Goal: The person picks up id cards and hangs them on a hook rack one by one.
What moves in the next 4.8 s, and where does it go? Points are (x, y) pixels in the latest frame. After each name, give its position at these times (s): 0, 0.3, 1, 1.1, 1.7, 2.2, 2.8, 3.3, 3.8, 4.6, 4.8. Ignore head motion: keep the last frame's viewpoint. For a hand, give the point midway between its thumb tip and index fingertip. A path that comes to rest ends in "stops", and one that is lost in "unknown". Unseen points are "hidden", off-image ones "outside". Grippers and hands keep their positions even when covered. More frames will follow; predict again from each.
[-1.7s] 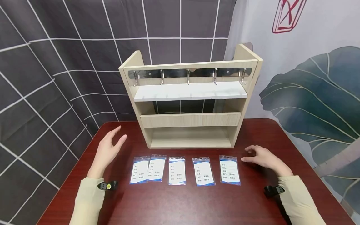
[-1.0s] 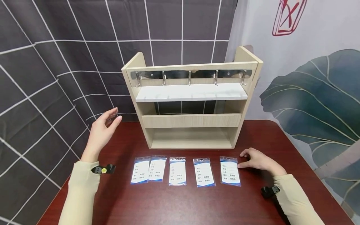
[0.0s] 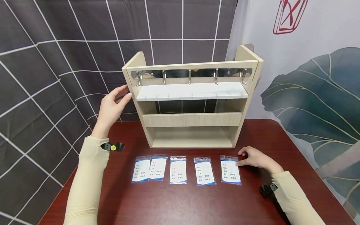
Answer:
blue and white ID card: (231, 171) (231, 171) (230, 171) (230, 171) (231, 170) (227, 167) (221, 156) (215, 142) (205, 128) (174, 118) (167, 114)
right hand: (242, 161) (240, 162) (240, 164) (240, 164) (240, 163) (234, 158) (231, 144) (226, 132) (217, 118) (182, 105) (175, 100)

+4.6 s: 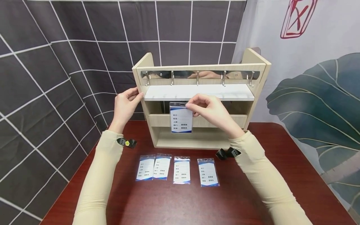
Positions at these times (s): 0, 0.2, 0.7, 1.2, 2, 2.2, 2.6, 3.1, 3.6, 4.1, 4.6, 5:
blue and white ID card: (181, 118) (175, 114) (163, 105) (157, 101) (151, 101) (151, 101) (150, 102) (148, 101) (145, 102) (144, 102) (150, 101) (149, 103)
left hand: (143, 90) (143, 90) (144, 90) (144, 90) (144, 90) (144, 90) (141, 82) (138, 69) stops
right hand: (189, 106) (183, 101) (168, 90) (160, 87) (154, 85) stops

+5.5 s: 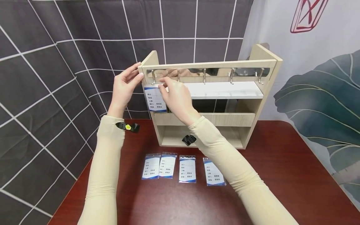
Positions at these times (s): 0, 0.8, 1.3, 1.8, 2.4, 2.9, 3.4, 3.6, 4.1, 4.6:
right hand: (161, 82) (181, 102) (203, 118) (216, 126) (222, 140) (224, 150) (221, 157) (221, 159) (222, 162) (222, 162)

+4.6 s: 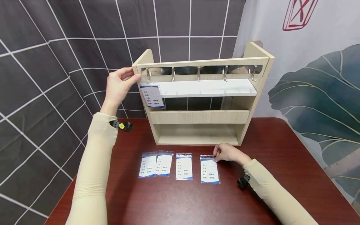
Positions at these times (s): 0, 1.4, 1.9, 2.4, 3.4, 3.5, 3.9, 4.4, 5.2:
blue and white ID card: (209, 169) (201, 158) (194, 140) (192, 127) (187, 108) (185, 107) (179, 103) (173, 100) (172, 99)
right hand: (218, 159) (208, 145) (201, 128) (200, 114) (194, 93) (192, 91) (186, 88) (181, 85) (177, 80)

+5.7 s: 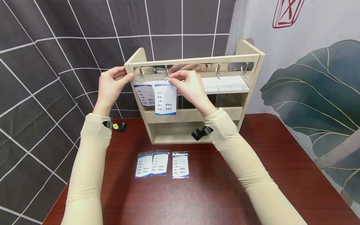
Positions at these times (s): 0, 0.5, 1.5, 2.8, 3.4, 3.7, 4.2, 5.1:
right hand: (171, 78) (172, 76) (171, 77) (188, 103) (192, 124) (194, 130) (194, 138) (191, 149)

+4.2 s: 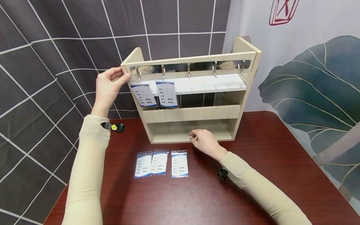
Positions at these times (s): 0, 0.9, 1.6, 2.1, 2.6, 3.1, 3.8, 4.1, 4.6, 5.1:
right hand: (192, 137) (190, 148) (189, 148) (186, 149) (185, 152) (185, 157) (186, 156) (185, 156) (186, 155) (184, 153)

